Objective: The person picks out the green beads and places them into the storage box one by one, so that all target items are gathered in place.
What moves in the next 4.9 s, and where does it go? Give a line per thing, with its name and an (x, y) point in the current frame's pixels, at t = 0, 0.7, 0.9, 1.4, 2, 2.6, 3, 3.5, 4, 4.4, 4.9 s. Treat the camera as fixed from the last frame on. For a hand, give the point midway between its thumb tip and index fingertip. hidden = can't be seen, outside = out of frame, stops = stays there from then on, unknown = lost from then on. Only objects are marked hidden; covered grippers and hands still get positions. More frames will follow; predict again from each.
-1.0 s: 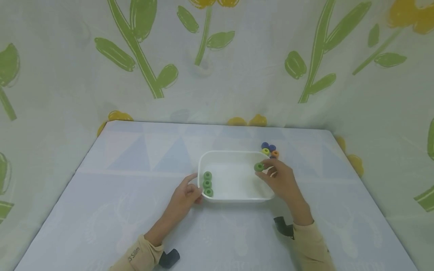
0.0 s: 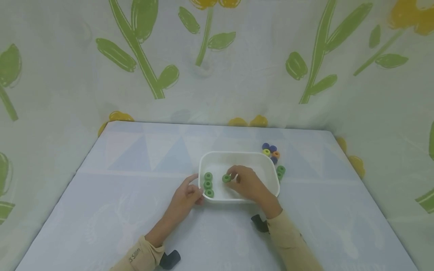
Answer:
green bead: (227, 178) (224, 182) (224, 181) (220, 179) (216, 175) (214, 171) stops
right hand: (225, 181) (224, 185) (224, 183) (221, 186) (218, 184) (216, 180) (215, 180) (217, 180) (242, 173) (274, 169) (285, 172)

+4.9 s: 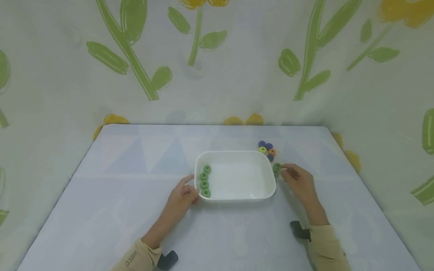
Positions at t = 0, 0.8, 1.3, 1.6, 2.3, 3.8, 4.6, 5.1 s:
green bead: (277, 166) (277, 167) (277, 167) (277, 166) (277, 165) (277, 164) (282, 156) (258, 159)
right hand: (281, 170) (283, 168) (281, 166) (280, 166) (278, 166) (278, 166) (283, 157) (259, 162)

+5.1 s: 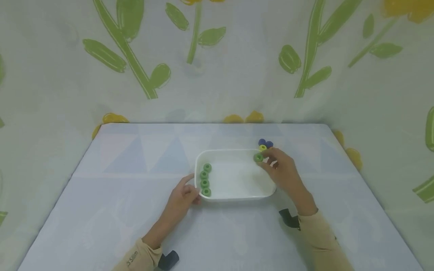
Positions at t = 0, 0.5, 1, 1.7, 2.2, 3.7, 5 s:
green bead: (258, 157) (233, 181) (224, 186) (216, 192) (216, 193) stops
right hand: (259, 160) (234, 182) (223, 187) (213, 190) (212, 188) (278, 166) (277, 171)

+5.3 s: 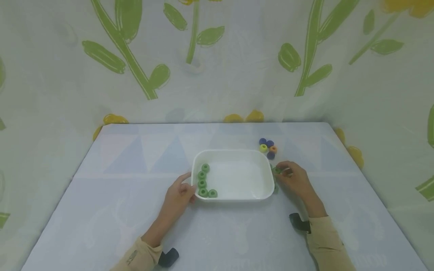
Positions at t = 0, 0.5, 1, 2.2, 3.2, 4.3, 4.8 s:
green bead: (277, 171) (276, 171) (276, 171) (268, 162) (220, 184) (210, 186) (209, 188)
right hand: (276, 171) (276, 171) (275, 172) (268, 163) (218, 187) (213, 187) (212, 188)

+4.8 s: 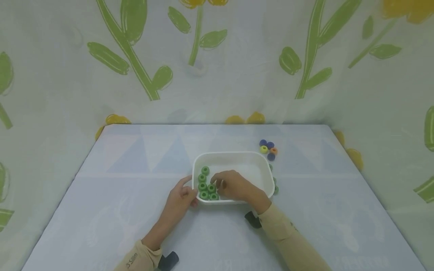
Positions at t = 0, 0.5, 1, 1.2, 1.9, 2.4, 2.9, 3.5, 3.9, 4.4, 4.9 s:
right hand: (213, 188) (227, 181) (253, 173) (264, 169) (277, 175) (277, 181) (275, 185) (275, 188) stops

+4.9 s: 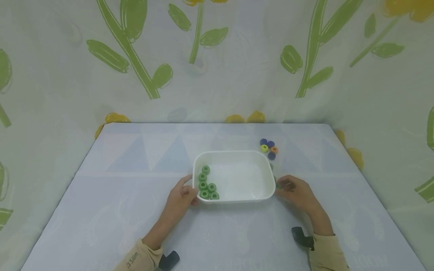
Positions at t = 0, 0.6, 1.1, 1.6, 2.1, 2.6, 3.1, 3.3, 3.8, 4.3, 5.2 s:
green bead: (278, 187) (285, 178) (253, 171) (231, 182) (225, 182) (221, 181) (216, 179) (215, 179) (212, 179) stops
right hand: (276, 188) (283, 179) (252, 173) (229, 183) (224, 185) (220, 183) (216, 182) stops

